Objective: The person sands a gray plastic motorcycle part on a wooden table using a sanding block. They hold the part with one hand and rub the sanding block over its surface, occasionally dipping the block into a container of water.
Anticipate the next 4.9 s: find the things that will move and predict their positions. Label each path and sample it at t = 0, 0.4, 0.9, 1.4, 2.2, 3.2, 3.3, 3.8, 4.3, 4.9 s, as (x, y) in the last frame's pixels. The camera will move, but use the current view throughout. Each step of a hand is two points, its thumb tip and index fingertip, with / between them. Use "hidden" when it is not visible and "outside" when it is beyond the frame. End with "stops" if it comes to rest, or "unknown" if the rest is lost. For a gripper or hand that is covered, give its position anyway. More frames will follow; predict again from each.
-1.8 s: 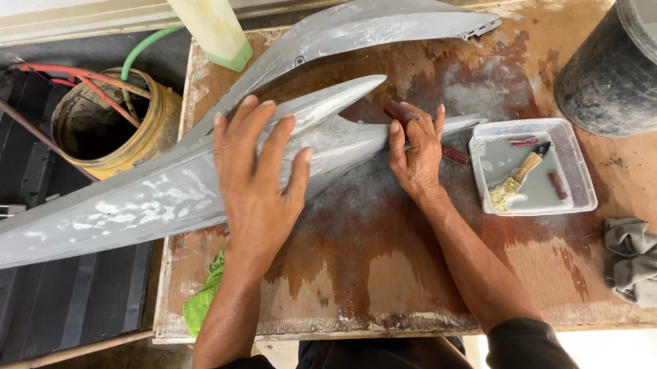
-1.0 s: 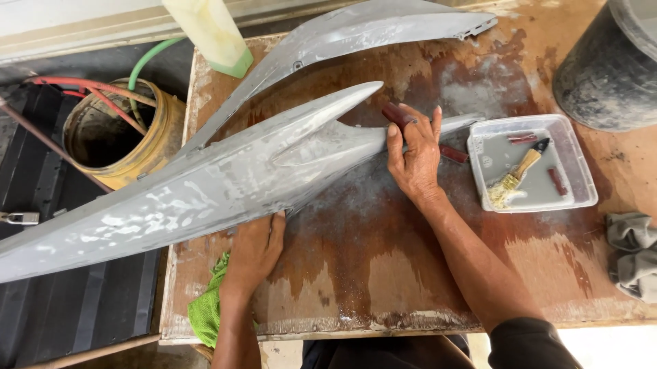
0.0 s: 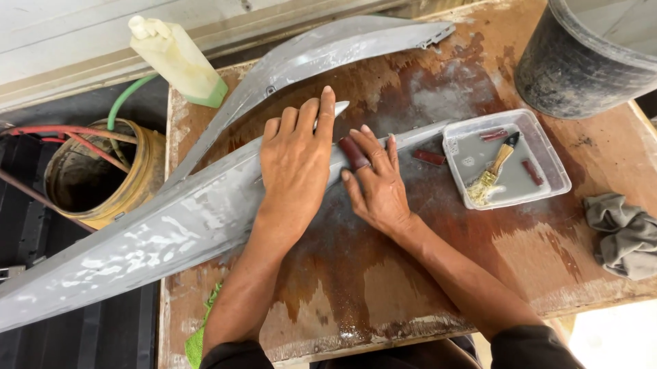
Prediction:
long gray forked motorcycle fairing: (205, 213) (209, 207) (207, 213) (205, 220) (206, 226) (204, 230) stops
maroon sandpaper sanding block: (353, 154) (353, 151) (334, 156) (321, 161) (317, 161) (321, 163) (331, 155) (322, 165) (351, 155) (370, 146)
left hand: (321, 127)/(329, 89) (295, 137)/(289, 98) (299, 141)/(286, 109) (284, 147)/(292, 107) (292, 149)/(296, 113) (294, 146)/(295, 116) (296, 146)/(296, 118) stops
right hand: (344, 170)/(344, 144) (345, 169)/(345, 143) (323, 176)/(326, 159) (311, 178)/(313, 177) (306, 183)/(307, 183) (312, 182)/(317, 197) (323, 174)/(327, 182) (316, 187)/(318, 192) (346, 170)/(346, 177) (365, 161)/(361, 144)

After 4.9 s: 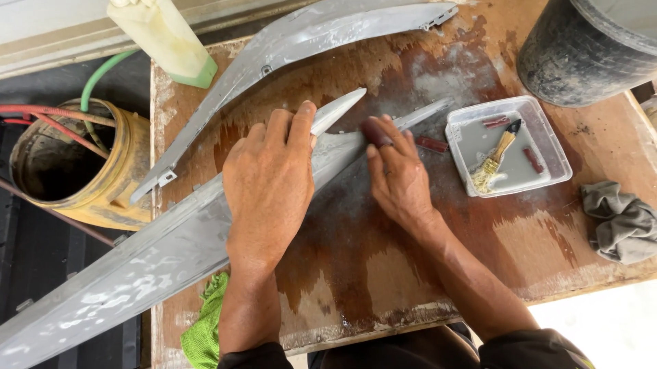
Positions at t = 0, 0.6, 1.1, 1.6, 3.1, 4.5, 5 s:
maroon sandpaper sanding block: (377, 134) (367, 142) (339, 159) (334, 145) (322, 145) (323, 145) (334, 137)
left hand: (306, 136)/(304, 104) (304, 138)/(302, 106) (297, 138)/(299, 105) (301, 139)/(300, 105) (293, 135)/(293, 93) stops
right hand: (371, 151)/(366, 132) (360, 161)/(357, 144) (333, 179)/(328, 170) (325, 166)/(327, 171) (311, 169)/(308, 162) (314, 169)/(314, 173) (322, 161)/(327, 173)

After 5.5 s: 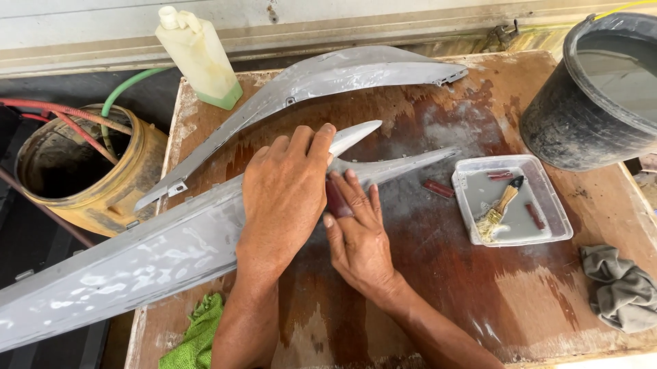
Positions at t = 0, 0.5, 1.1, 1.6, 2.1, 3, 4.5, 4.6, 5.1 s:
long gray forked motorcycle fairing: (221, 234) (218, 231) (224, 228) (220, 220) (222, 225) (247, 255) (207, 242) (206, 239) (182, 230)
maroon sandpaper sanding block: (338, 199) (359, 192) (409, 174) (397, 175) (423, 167) (395, 187) (399, 179) (395, 178) (422, 159)
left hand: (316, 162)/(322, 125) (312, 158)/(320, 122) (314, 155)/(319, 127) (311, 146)/(313, 118) (313, 150)/(316, 123) (337, 185)/(340, 153) (273, 195)/(277, 177) (268, 196)/(277, 168) (266, 167)/(276, 140)
right hand: (324, 219)/(327, 232) (349, 208)/(346, 204) (398, 189)/(396, 181) (386, 190)/(392, 163) (410, 179)/(410, 174) (389, 202)/(387, 179) (392, 196)/(392, 183) (389, 193)/(388, 191) (417, 169)/(417, 164)

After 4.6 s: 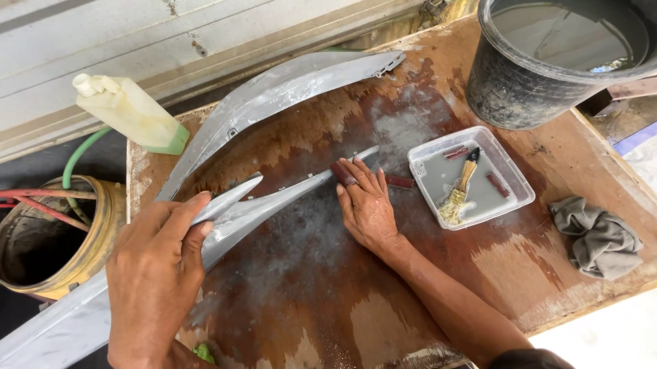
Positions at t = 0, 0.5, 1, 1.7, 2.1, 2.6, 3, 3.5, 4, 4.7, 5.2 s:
long gray forked motorcycle fairing: (144, 287) (118, 285) (124, 269) (123, 264) (122, 263) (123, 261) (120, 262) (116, 251) (112, 244) (102, 248) (107, 272)
maroon sandpaper sanding block: (343, 174) (366, 149) (369, 148) (366, 145) (369, 145) (381, 148) (360, 152) (337, 157) (367, 143) (307, 170) (246, 207)
left hand: (203, 228)/(204, 199) (195, 201)/(198, 172) (198, 192)/(193, 164) (192, 188)/(186, 160) (188, 184)/(184, 156) (190, 182)/(185, 154) (191, 180)/(187, 154) (190, 166)/(183, 140) (186, 160)/(181, 138) (182, 162)/(175, 140) (193, 182)/(184, 158)
right hand: (339, 190)/(340, 188) (363, 160)/(364, 154) (366, 161)/(368, 150) (361, 159)/(365, 156) (362, 159)/(370, 151) (372, 161)/(379, 156) (355, 167)/(357, 146) (330, 175)/(335, 174) (359, 156)/(363, 150) (296, 195)/(304, 157) (240, 238)/(233, 194)

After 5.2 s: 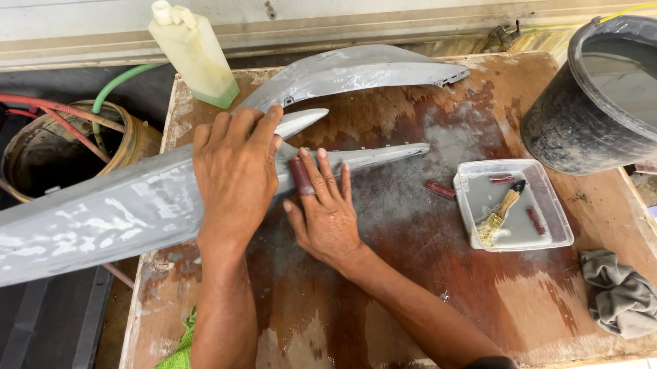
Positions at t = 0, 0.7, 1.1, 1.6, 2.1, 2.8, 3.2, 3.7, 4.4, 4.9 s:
long gray forked motorcycle fairing: (180, 198) (192, 214) (194, 212) (200, 209) (205, 209) (207, 209) (201, 211) (193, 209) (186, 207) (155, 200)
maroon sandpaper sanding block: (302, 176) (348, 172) (370, 168) (397, 165) (427, 158) (439, 157) (434, 157) (384, 163) (294, 176) (294, 161)
left hand: (280, 136)/(280, 109) (288, 154)/(288, 123) (287, 153)/(286, 122) (290, 155)/(289, 125) (292, 157)/(291, 129) (292, 158)/(291, 129) (287, 155)/(284, 128) (286, 152)/(284, 118) (284, 153)/(289, 118) (246, 140)/(223, 131)
right hand: (287, 205)/(295, 161) (336, 193)/(346, 162) (356, 192)/(362, 170) (381, 185)/(393, 155) (405, 177)/(422, 175) (414, 174)/(441, 152) (412, 174)/(436, 157) (363, 188)/(380, 161) (282, 203)/(286, 167) (282, 187)/(291, 188)

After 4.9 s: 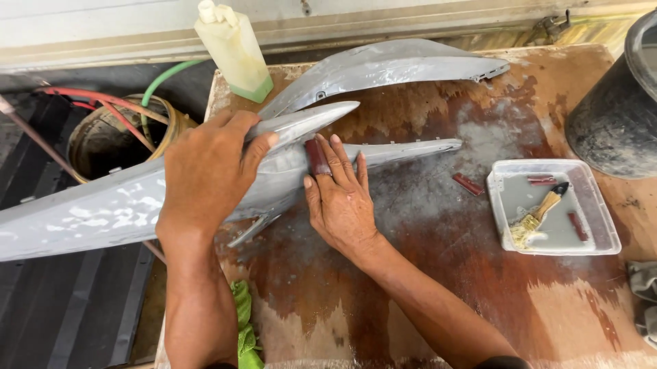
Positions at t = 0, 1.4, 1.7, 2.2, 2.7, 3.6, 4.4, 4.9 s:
long gray forked motorcycle fairing: (190, 190) (189, 202) (194, 205) (192, 207) (203, 212) (248, 202) (232, 214) (235, 217)
maroon sandpaper sanding block: (318, 157) (291, 176) (287, 181) (289, 184) (359, 157) (348, 171) (342, 183) (365, 171)
left hand: (272, 135)/(251, 127) (264, 132)/(258, 121) (268, 134)/(261, 123) (265, 135)/(256, 125) (281, 132)/(277, 128) (295, 157)/(292, 129) (292, 165)/(289, 134) (293, 166)/(289, 138)
right hand: (306, 181)/(314, 183) (273, 204)/(289, 160) (267, 212)/(280, 171) (271, 211)/(282, 174) (343, 174)/(350, 154) (330, 191)/(340, 164) (330, 197)/(329, 195) (357, 184)/(356, 196)

